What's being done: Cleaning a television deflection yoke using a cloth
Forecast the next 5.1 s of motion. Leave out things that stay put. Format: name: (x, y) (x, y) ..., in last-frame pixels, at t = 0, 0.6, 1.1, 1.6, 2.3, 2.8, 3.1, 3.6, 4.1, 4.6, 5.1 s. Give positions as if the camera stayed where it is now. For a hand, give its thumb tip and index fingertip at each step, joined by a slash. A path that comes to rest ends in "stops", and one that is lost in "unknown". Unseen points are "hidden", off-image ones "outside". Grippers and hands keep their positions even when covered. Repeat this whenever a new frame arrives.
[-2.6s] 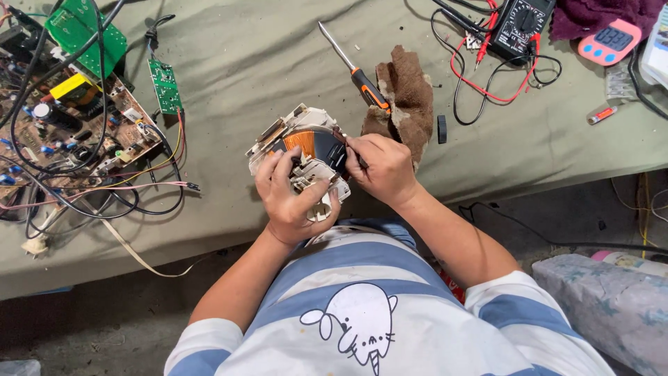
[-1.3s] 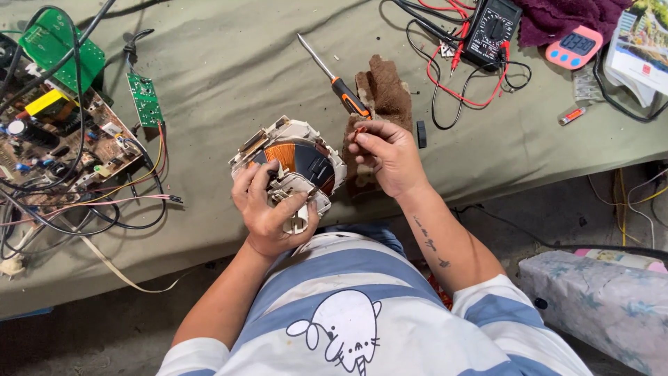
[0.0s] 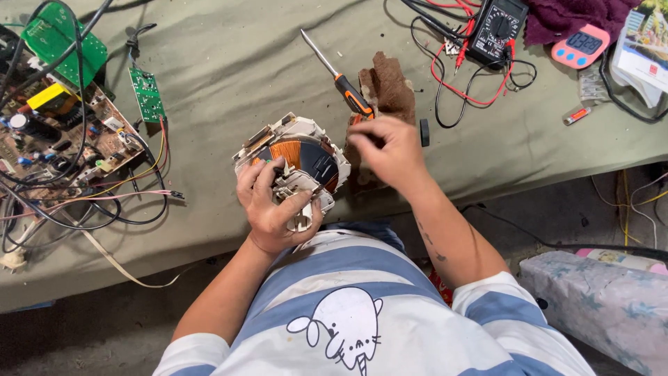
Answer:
left hand: (317, 201)/(310, 196) (321, 202)/(315, 197) (321, 204)/(317, 200) (322, 207)/(318, 201) (327, 208)/(324, 204) (330, 207)/(327, 203) (327, 206)/(324, 201) (324, 206)/(321, 204) (328, 205)/(324, 202) (333, 207)/(329, 203) (320, 204)/(314, 199)
right hand: (354, 133)/(352, 122) (337, 152)/(330, 145) (338, 155)/(334, 154) (337, 156)/(336, 146) (345, 153)/(341, 147) (343, 155)/(338, 153) (339, 155)/(337, 155) (348, 153)/(343, 150) (352, 158)/(343, 151) (352, 166)/(345, 157) (355, 149)/(347, 142)

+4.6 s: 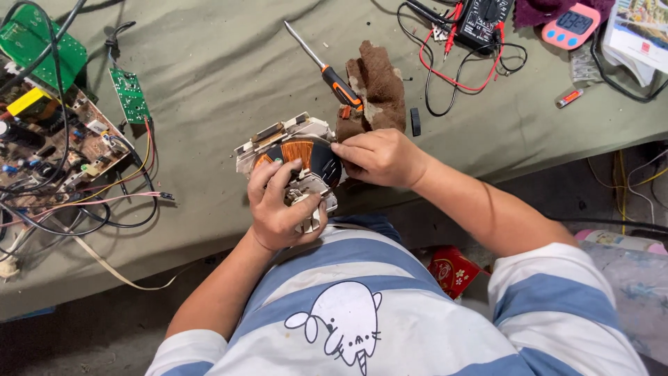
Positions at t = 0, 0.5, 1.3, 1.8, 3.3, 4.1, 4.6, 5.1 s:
deflection yoke with copper coils: (291, 164) (286, 163) (292, 169) (293, 170) (273, 156) (269, 154) (269, 153) (275, 152)
brown patterned cloth: (376, 92) (376, 92) (376, 92) (376, 92) (369, 118) (319, 157) (317, 149) (325, 161)
left hand: (323, 203)/(319, 199) (310, 200)/(303, 195) (322, 210)/(317, 208) (325, 214)/(321, 209) (261, 173)/(248, 167) (269, 174)/(254, 168) stops
right hand: (341, 160)/(334, 151) (344, 142)/(335, 136) (339, 147)/(339, 142) (338, 143)/(342, 144) (373, 137)/(384, 121) (327, 142)/(333, 140) (317, 146)/(331, 144) (321, 155)/(327, 144)

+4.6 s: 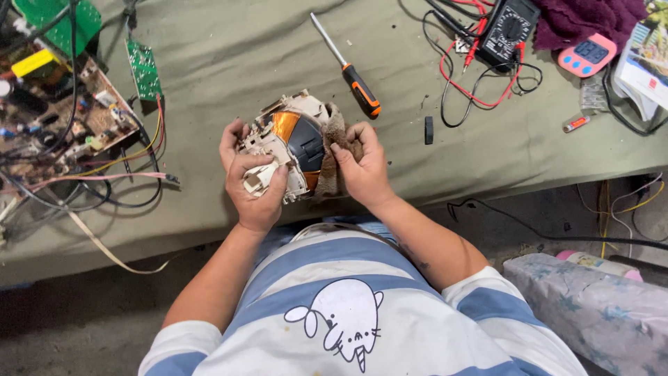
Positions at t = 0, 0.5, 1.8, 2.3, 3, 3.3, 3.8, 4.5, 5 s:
deflection yoke with copper coils: (289, 147) (295, 147) (302, 154) (303, 156) (300, 156) (299, 155) (300, 153) (305, 160) (307, 157)
brown patterned cloth: (336, 148) (342, 161) (409, 113) (409, 127) (349, 127) (321, 144) (320, 136) (326, 131) (412, 120)
left hand: (286, 166)/(271, 160) (289, 167)/(274, 161) (299, 177)/(283, 170) (298, 177)/(282, 170) (298, 177)/(282, 170) (298, 177)/(281, 169) (300, 175)/(283, 166) (306, 182)/(290, 173) (301, 178)/(286, 170)
right hand: (335, 145)/(348, 144) (337, 155)/(345, 144) (414, 113)/(424, 107) (484, 97)/(428, 69) (359, 160)/(361, 115) (327, 173)/(335, 136) (320, 149)/(329, 133) (327, 142)/(336, 140) (423, 109)/(419, 103)

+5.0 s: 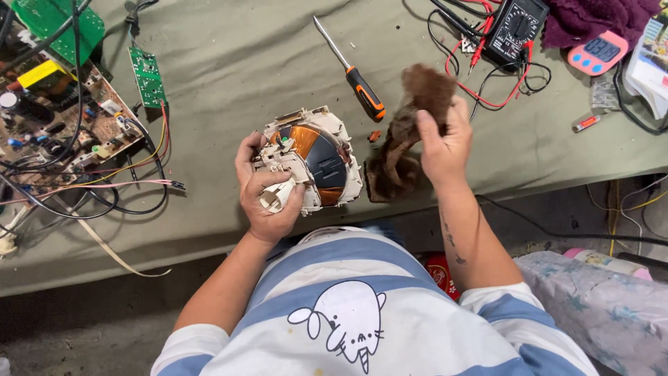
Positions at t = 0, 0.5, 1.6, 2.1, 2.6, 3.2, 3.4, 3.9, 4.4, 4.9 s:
brown patterned cloth: (415, 123) (328, 125) (415, 101) (478, 97) (447, 93) (374, 116) (424, 73) (321, 96) (312, 109) (321, 96)
right hand: (426, 112)/(422, 106) (332, 142)/(338, 102) (493, 81)/(436, 53) (550, 64)/(497, 24) (455, 85)/(407, 87) (398, 106)/(383, 98) (416, 101)/(411, 84) (313, 124)/(327, 85) (312, 114)/(314, 115) (321, 106)/(317, 102)

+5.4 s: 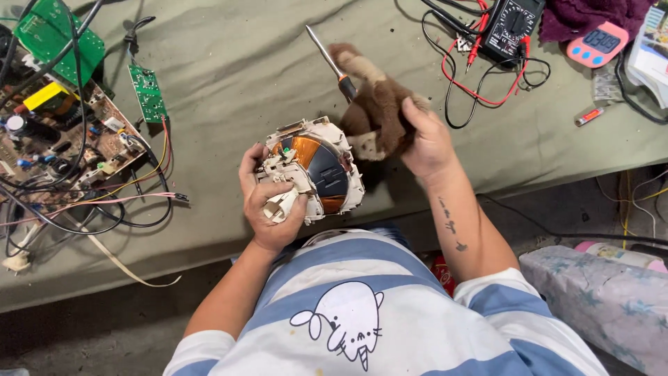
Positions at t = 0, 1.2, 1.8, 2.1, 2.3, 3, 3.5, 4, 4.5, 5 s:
brown patterned cloth: (378, 104) (458, 85) (334, 126) (329, 134) (328, 139) (337, 133) (336, 137) (331, 135) (328, 134) (359, 118)
right hand: (404, 101)/(374, 82) (460, 99)/(470, 73) (325, 164)/(335, 138) (324, 167)/(323, 149) (331, 175)/(325, 159) (338, 156)/(335, 145) (329, 162)/(328, 152) (329, 155)/(328, 147) (326, 148)/(323, 143) (362, 95)/(337, 99)

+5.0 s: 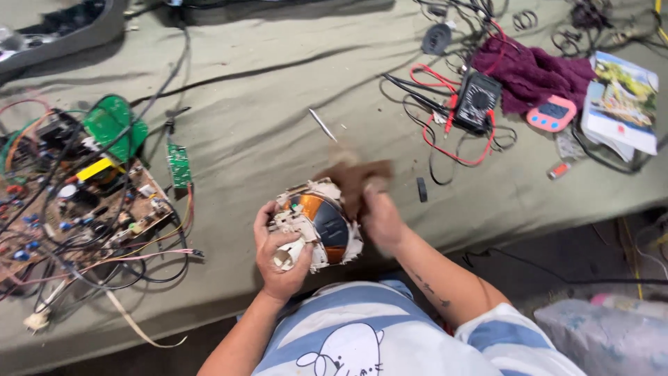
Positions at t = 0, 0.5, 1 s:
brown patterned cloth: (355, 178) (308, 187) (332, 173)
right hand: (355, 160)/(336, 164) (331, 191)/(333, 180) (357, 174)/(348, 177)

